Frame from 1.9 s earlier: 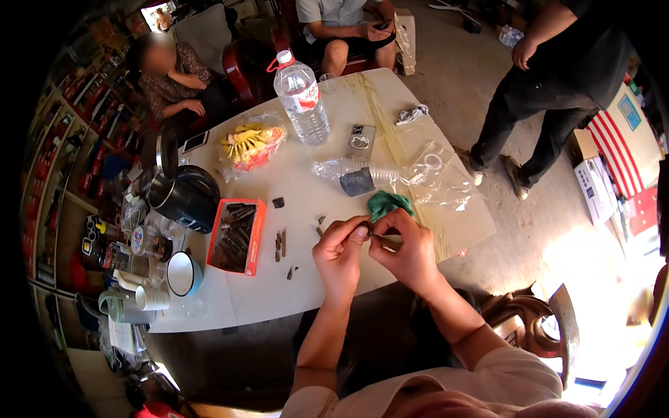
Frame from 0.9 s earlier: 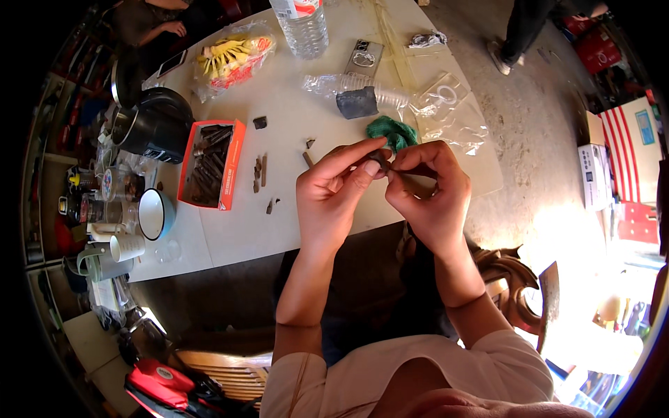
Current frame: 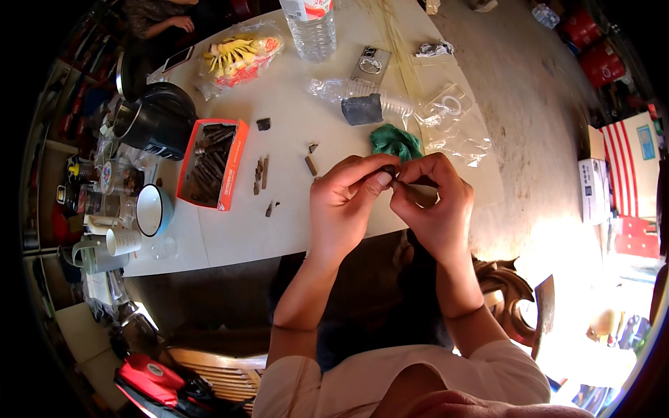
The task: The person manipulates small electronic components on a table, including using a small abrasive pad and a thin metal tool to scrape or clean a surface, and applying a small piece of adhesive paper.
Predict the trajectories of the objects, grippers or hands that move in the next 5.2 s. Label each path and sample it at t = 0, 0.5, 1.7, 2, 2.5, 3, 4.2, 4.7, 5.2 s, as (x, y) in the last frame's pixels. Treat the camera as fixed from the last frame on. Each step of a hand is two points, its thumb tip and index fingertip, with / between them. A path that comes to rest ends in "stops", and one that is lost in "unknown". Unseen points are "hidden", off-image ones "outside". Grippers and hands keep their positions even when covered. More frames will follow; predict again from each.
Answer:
folded piece of sandpaper: (420, 193) (429, 195) (429, 198) (428, 198) (430, 197) (428, 198) (424, 196) (422, 194) (406, 194)

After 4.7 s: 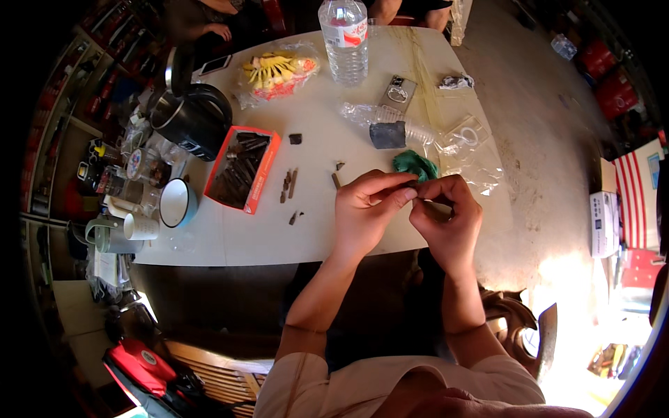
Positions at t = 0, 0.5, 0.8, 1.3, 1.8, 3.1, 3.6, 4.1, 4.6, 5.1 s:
small dark metal bit: (411, 187) (402, 184) (401, 185) (400, 183) (408, 192) (394, 192) (398, 194) (397, 187) (396, 194) (380, 189)
folded piece of sandpaper: (436, 211) (423, 210) (433, 200) (436, 189) (431, 188) (429, 193) (432, 195) (432, 184) (409, 191) (402, 196)
left hand: (409, 194)/(409, 176) (404, 193)/(402, 175) (399, 192)/(396, 176) (398, 184)/(407, 176) (410, 197)/(416, 187) (404, 191)/(402, 184) (405, 199)/(406, 190) (396, 187)/(399, 176) (392, 193)/(383, 190) (378, 186)/(371, 194)
right hand: (419, 200)/(429, 192) (405, 204)/(419, 194) (414, 197)/(427, 189) (437, 190)/(452, 180) (438, 196)/(447, 201) (418, 194)/(425, 178) (415, 195)/(419, 190) (421, 180)/(423, 174) (422, 179)/(403, 186) (391, 202)/(394, 190)

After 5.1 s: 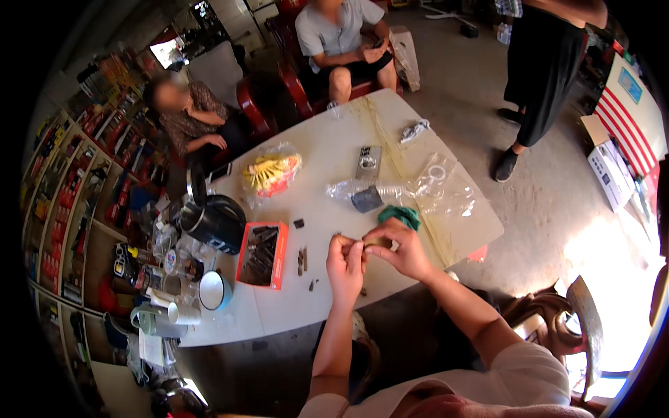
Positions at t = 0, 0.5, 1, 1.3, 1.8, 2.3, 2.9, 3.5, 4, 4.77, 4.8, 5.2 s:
small dark metal bit: (361, 243) (375, 241) (370, 241) hidden hidden hidden hidden hidden hidden hidden hidden hidden
left hand: (358, 242)/(355, 249) (369, 232)/(368, 242) (367, 239)/(362, 249) (365, 252)/(365, 259) (387, 356)/(394, 370) (417, 372)/(408, 372) (438, 352)/(426, 358) (444, 361)/(433, 367) (435, 349)/(428, 375) (446, 364)/(434, 367) (448, 365)/(433, 365) (446, 364)/(443, 381)
right hand: (371, 250)/(370, 240) (376, 243)/(381, 238) (370, 241)/(378, 249) (370, 249)/(377, 257) (392, 356)/(398, 351) (417, 359)/(420, 372) (436, 341)/(441, 355) (446, 350)/(452, 361) (443, 360)/(452, 358) (446, 346)/(449, 356) (445, 339)/(446, 357) (454, 359)/(459, 361)

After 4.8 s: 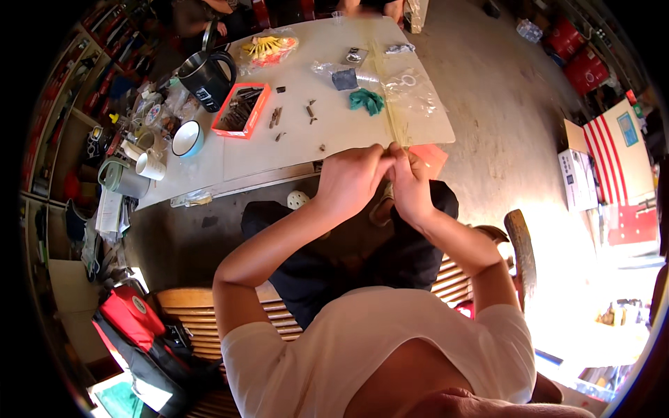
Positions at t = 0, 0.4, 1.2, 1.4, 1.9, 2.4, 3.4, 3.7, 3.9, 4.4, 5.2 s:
left hand: (391, 159)/(377, 166) (389, 151)/(384, 180) (381, 183)/(377, 173) (377, 187)/(376, 176) (378, 187)/(379, 171) (375, 178)/(377, 173) (378, 234)/(374, 226) (371, 251)/(366, 246) (371, 252)/(368, 247) (374, 253)/(374, 246) (384, 198)/(380, 205)
right hand: (390, 148)/(389, 169) (396, 149)/(400, 165) (402, 157)/(387, 185) (401, 161)/(381, 187) (400, 163)/(378, 191) (396, 164)/(368, 183) (384, 222)/(385, 246) (374, 241)/(375, 258) (374, 244)/(376, 261) (376, 247)/(376, 263) (387, 198)/(394, 210)

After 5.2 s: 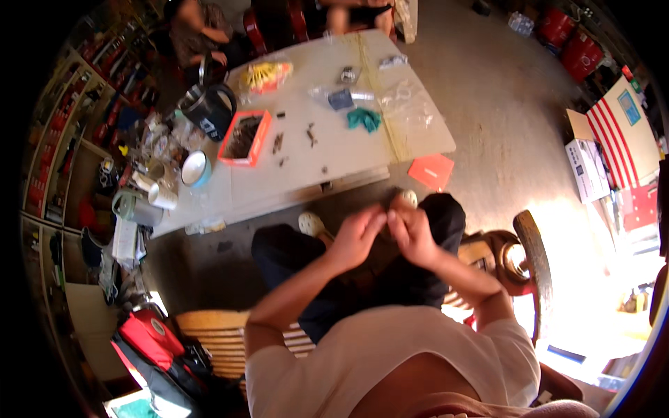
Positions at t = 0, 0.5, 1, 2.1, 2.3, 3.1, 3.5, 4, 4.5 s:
left hand: (381, 216)/(379, 223) (386, 175)/(376, 173) (383, 153)/(379, 168) (403, 200)/(395, 197) (393, 178)/(393, 200) (385, 162)/(376, 170) (372, 155)/(370, 179) (383, 157)/(375, 166) (381, 159)/(376, 163)
right hand: (384, 216)/(393, 227) (388, 160)/(390, 181) (393, 150)/(389, 167) (410, 188)/(404, 204) (395, 188)/(406, 191) (385, 157)/(384, 177) (383, 162)/(390, 171) (386, 149)/(385, 170) (386, 153)/(381, 175)

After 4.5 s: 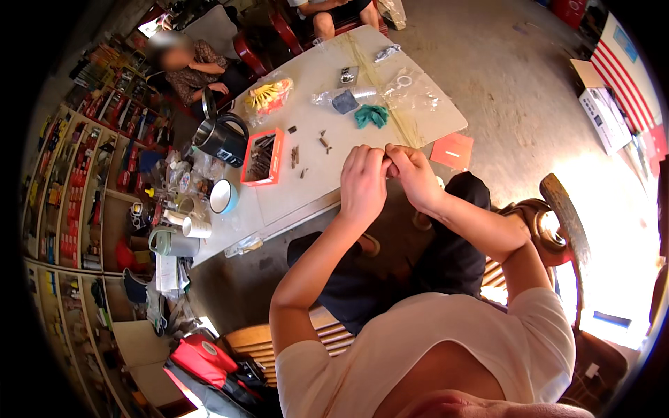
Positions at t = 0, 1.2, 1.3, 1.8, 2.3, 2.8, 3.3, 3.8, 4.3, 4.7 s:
small dark metal bit: hidden (385, 158) (385, 158) (384, 162) (401, 212) (401, 202) (405, 199) (376, 199) (376, 201) hidden
folded piece of sandpaper: hidden hidden hidden (401, 166) (427, 197) (419, 191) (411, 193) (390, 200) (387, 203) (392, 207)
left hand: (384, 154)/(381, 160) (389, 156)/(384, 161) (383, 155)/(385, 174) (385, 166)/(383, 157) (391, 218)/(394, 193) (391, 210)/(389, 192) (392, 205)/(395, 191) (376, 207)/(372, 192) (374, 208)/(370, 196) (384, 205)/(380, 192)
right hand: (389, 147)/(389, 169) (390, 147)/(392, 168) (390, 152)/(396, 168) (399, 149)/(407, 173) (430, 167)/(424, 205) (434, 168)/(404, 193) (422, 165)/(387, 186) (398, 191)/(371, 185) (390, 193)/(386, 211) (391, 192)/(392, 210)

